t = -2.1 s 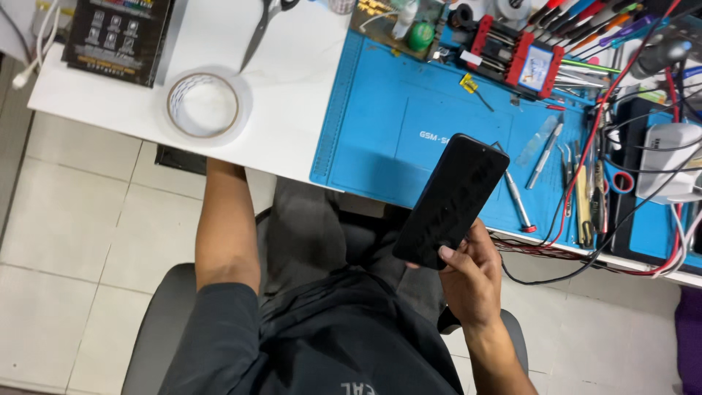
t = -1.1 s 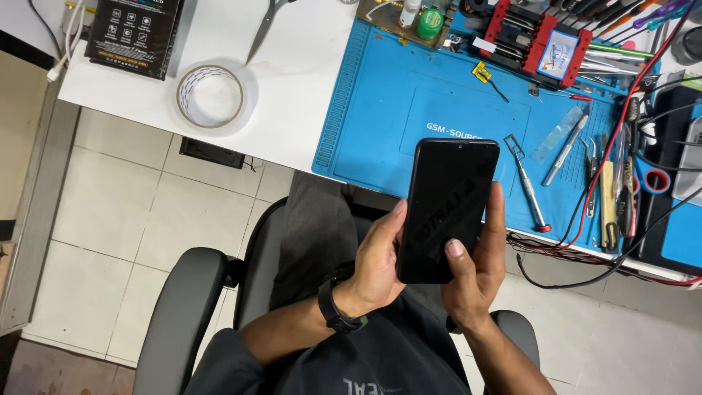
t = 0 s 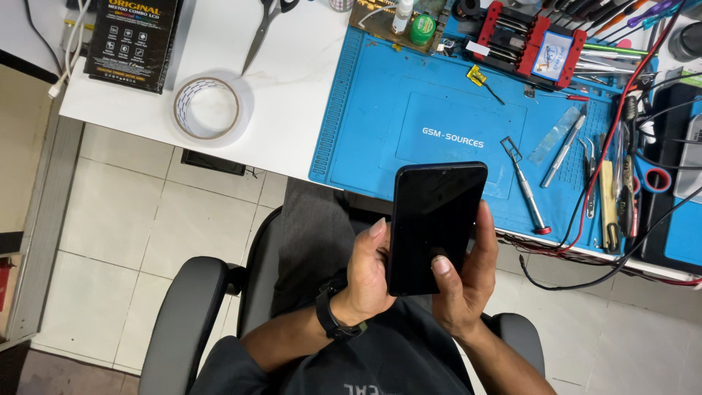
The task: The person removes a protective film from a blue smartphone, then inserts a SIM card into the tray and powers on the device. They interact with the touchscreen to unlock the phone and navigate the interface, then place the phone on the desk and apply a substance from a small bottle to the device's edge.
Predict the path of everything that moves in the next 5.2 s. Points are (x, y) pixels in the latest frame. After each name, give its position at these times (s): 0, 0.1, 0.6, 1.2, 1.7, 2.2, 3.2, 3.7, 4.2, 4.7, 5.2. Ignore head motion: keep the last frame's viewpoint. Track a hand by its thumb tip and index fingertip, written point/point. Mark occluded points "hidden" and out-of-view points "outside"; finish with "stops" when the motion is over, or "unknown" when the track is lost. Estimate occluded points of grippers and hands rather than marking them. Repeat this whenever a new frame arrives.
blue smartphone: (435, 228) (433, 230) (426, 234) (418, 230) (420, 233) (380, 253) (383, 237) (388, 259) (387, 255) (389, 248) (391, 247)
left hand: (381, 227)/(403, 268) (385, 228)/(409, 260) (378, 232)/(418, 248) (370, 222)/(422, 216) (373, 223)/(422, 223) (310, 196)/(428, 236) (382, 219)/(385, 179) (377, 246)/(400, 205) (384, 244)/(394, 201) (400, 237)/(387, 201) (403, 233)/(391, 200)
right hand: (445, 266)/(488, 217) (441, 267)/(485, 218) (437, 271)/(479, 223) (431, 267)/(468, 232) (431, 271)/(472, 236) (400, 298)/(443, 277) (403, 335)/(436, 262) (395, 284)/(453, 241) (402, 279)/(459, 249) (414, 267)/(465, 247) (413, 269)/(492, 258)

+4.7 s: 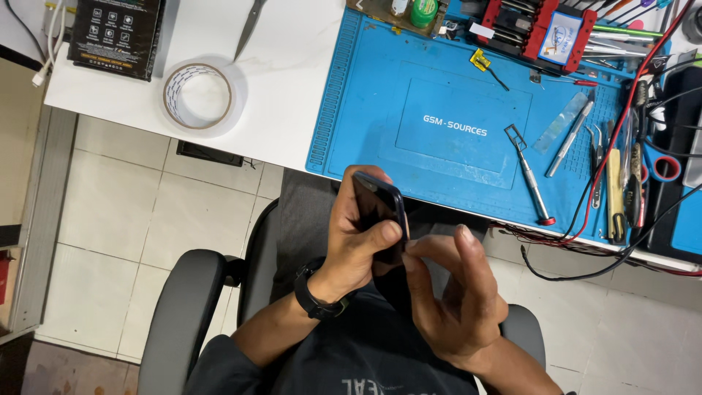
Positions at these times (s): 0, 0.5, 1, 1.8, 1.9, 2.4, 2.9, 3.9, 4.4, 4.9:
blue smartphone: (388, 244) (391, 243) (391, 251) (366, 229) (368, 216) (365, 223) (355, 224) (100, 255) (64, 257) (173, 203)
left hand: (400, 232)/(387, 194) (403, 229)/(390, 193) (402, 231)/(396, 193) (353, 195)/(360, 187) (352, 181)/(353, 175) (290, 170)/(396, 167) (283, 177)/(392, 178) outside/(77, 200) outside/(47, 191) (79, 178)/(188, 134)
right hand: (414, 263)/(468, 243) (414, 265)/(497, 256) (416, 258)/(477, 234) (469, 307)/(464, 286) (458, 307)/(469, 262) (421, 271)/(425, 281) (447, 245)/(470, 245) (304, 232)/(318, 246) (217, 103)/(166, 157) (287, 238)/(281, 242)

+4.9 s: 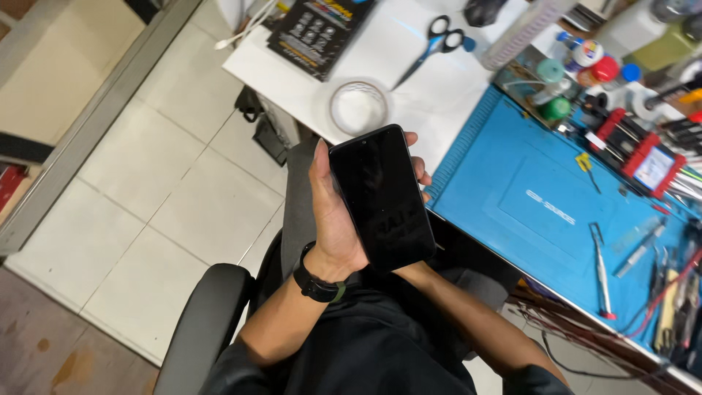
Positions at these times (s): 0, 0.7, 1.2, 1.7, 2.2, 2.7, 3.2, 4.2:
blue smartphone: (383, 199) (554, 270) (555, 280) (562, 289) (591, 287) (601, 294) (602, 273) (600, 299)
left hand: (321, 151)/(418, 149) (563, 202)/(647, 251) (602, 246)/(609, 256) (555, 290)/(529, 266) (556, 284)/(556, 215) (576, 297)/(591, 283) (594, 283)/(593, 266) (601, 316)/(600, 294)
right hand: (385, 255)/(377, 256) (568, 337)/(541, 320) (546, 336)/(533, 318) (573, 344)/(598, 319) (614, 337)/(645, 340) (618, 325)/(630, 313) (631, 305)/(643, 289) (611, 316)/(643, 301)

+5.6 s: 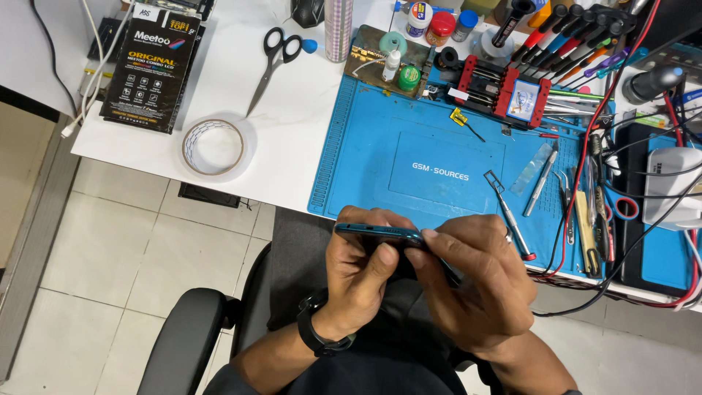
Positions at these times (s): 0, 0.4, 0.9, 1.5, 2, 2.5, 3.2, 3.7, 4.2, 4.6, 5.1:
blue smartphone: (397, 246) (367, 223) (420, 247) (424, 261) (415, 250) (394, 257) (370, 254) (357, 235) (340, 243) (339, 239) (354, 221)
left hand: (389, 255)/(388, 234) (328, 215)/(348, 203) (399, 260)/(399, 239) (441, 300)/(445, 257) (436, 282)/(445, 264) (433, 290)/(433, 266) (412, 278)/(415, 267) (380, 255)/(387, 245) (247, 200)/(384, 199) (248, 202)/(384, 196) (280, 165)/(401, 164)
right hand: (415, 253)/(436, 245) (395, 258)/(418, 233) (444, 262)/(454, 240) (447, 258)/(455, 239) (455, 254)/(466, 227) (460, 271)/(455, 245) (464, 276)/(446, 257) (401, 296)/(411, 284) (395, 290)/(396, 282) (393, 284)/(395, 288) (396, 273)/(394, 281)

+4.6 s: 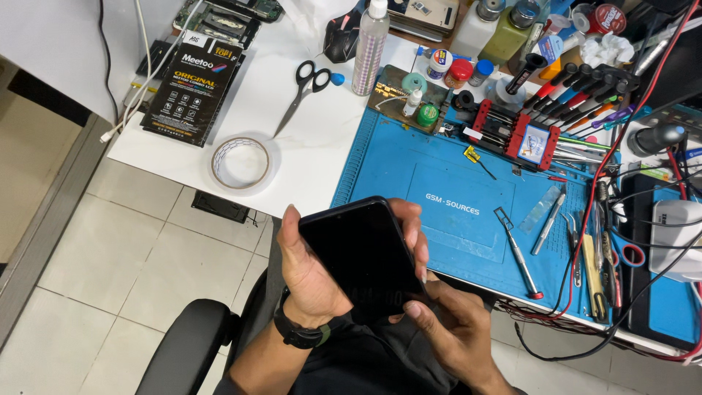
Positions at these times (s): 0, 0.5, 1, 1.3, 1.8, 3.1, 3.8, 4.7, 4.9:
blue smartphone: (362, 260) (377, 243) (399, 241) (422, 229) (423, 240) (453, 268) (442, 261) (439, 250) (438, 249)
left hand: (286, 216)/(414, 222) (317, 185)/(429, 193) (348, 209)/(444, 214) (373, 225)/(437, 257) (376, 226)/(456, 223) (413, 255)/(472, 260) (403, 247)/(473, 245) (401, 239)/(467, 235) (401, 239)/(466, 234)
right hand: (408, 310)/(409, 314) (411, 300)/(408, 307) (425, 300)/(403, 296) (435, 300)/(419, 296) (489, 291)/(465, 281) (477, 305)/(515, 231) (508, 247)/(508, 217) (500, 240)/(495, 231) (498, 241)/(494, 233)

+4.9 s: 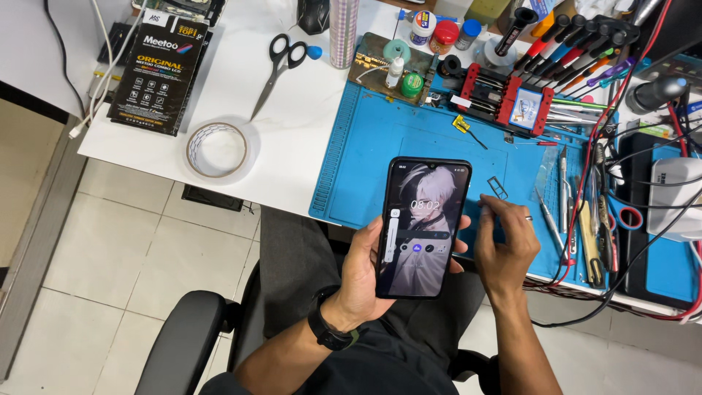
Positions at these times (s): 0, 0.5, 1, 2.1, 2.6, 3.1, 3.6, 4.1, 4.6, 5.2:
blue smartphone: (422, 228) (422, 232) (421, 233) (421, 226) (407, 226) (399, 216) (415, 290) (406, 308) (390, 323) (365, 310)
SIM card tray: (497, 188) (497, 188) (497, 188) (497, 188) (499, 188) (495, 184) (494, 232) (447, 264) hidden hidden
left hand: (383, 221)/(452, 211) (373, 221)/(446, 220) (379, 219)/(451, 216) (383, 211)/(441, 204) (368, 212)/(426, 202) (417, 258)/(390, 185) (434, 301)/(458, 250) (429, 319)/(462, 287) (405, 315)/(429, 334) (363, 298)/(405, 295)
right hand: (489, 214)/(484, 206) (486, 214)/(482, 206) (484, 215)/(480, 207) (491, 213)/(480, 205) (507, 208)/(518, 186) (505, 203)/(496, 176) (496, 246)/(518, 208) (460, 282)/(440, 256) (446, 309)/(425, 283) (486, 155)/(486, 145)

